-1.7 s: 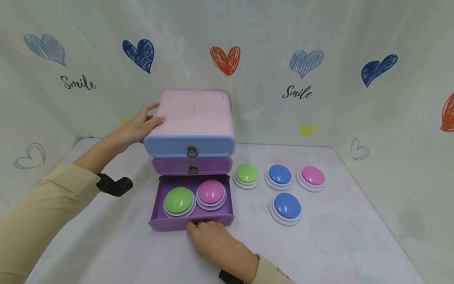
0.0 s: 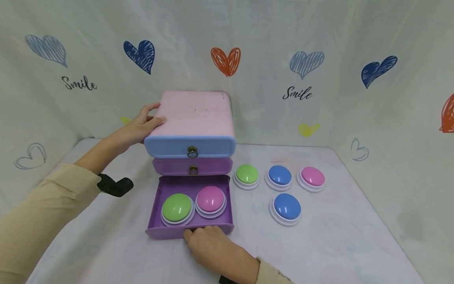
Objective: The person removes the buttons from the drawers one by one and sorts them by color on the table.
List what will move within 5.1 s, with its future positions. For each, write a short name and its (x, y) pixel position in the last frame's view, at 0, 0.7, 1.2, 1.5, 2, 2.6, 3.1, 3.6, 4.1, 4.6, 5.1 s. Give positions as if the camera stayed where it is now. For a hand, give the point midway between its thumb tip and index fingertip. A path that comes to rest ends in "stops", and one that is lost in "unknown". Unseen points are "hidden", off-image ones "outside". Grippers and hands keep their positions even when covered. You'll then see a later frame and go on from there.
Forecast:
pink button with white base: (211, 201) (211, 201) (211, 201) (211, 201) (210, 201) (210, 201) (210, 201) (209, 200) (212, 195) (244, 188) (284, 192)
right hand: (190, 245) (193, 232) (211, 205) (210, 204) (201, 207) (201, 208) (201, 208) (200, 208) (202, 201) (235, 193) (276, 195)

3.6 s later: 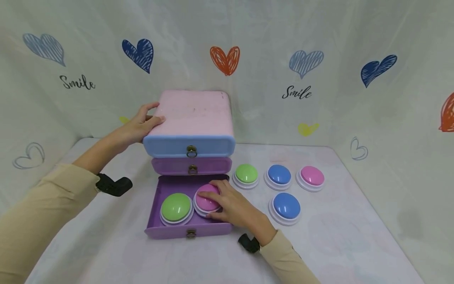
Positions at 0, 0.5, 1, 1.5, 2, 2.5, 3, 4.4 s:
pink button with white base: (209, 200) (211, 194) (243, 188) (283, 192) (308, 197) (318, 203) (321, 207) (322, 207)
right hand: (200, 207) (202, 201) (234, 193) (276, 195) (301, 198) (313, 203) (317, 208) (288, 198)

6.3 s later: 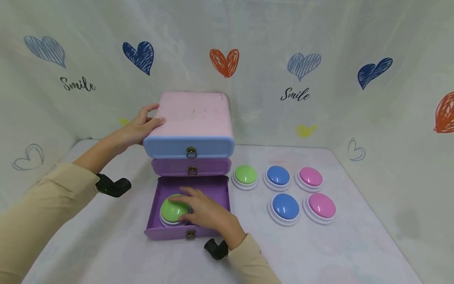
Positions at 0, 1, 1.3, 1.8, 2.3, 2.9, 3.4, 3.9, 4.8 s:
green button with white base: (176, 210) (176, 210) (178, 207) (182, 203) (192, 201) (230, 195) (250, 197) (249, 203) (248, 205)
right hand: (169, 212) (166, 213) (167, 211) (171, 208) (182, 203) (222, 196) (244, 197) (243, 202) (241, 204)

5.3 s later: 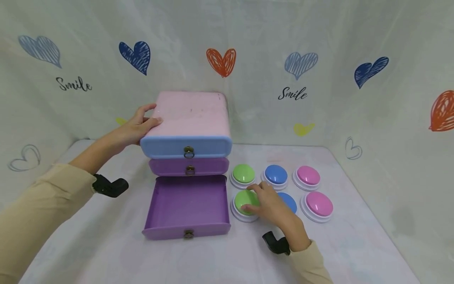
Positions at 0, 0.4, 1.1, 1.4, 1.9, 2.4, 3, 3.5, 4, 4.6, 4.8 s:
purple drawer: (189, 210) (189, 210) (189, 210) (189, 210) (189, 210) (189, 211) (188, 210) (189, 207) (189, 201) (191, 193) (190, 190)
right hand: (243, 201) (232, 203) (185, 252) (185, 253) (184, 255) (188, 253) (186, 247) (185, 242) (185, 231) (189, 212) (187, 207)

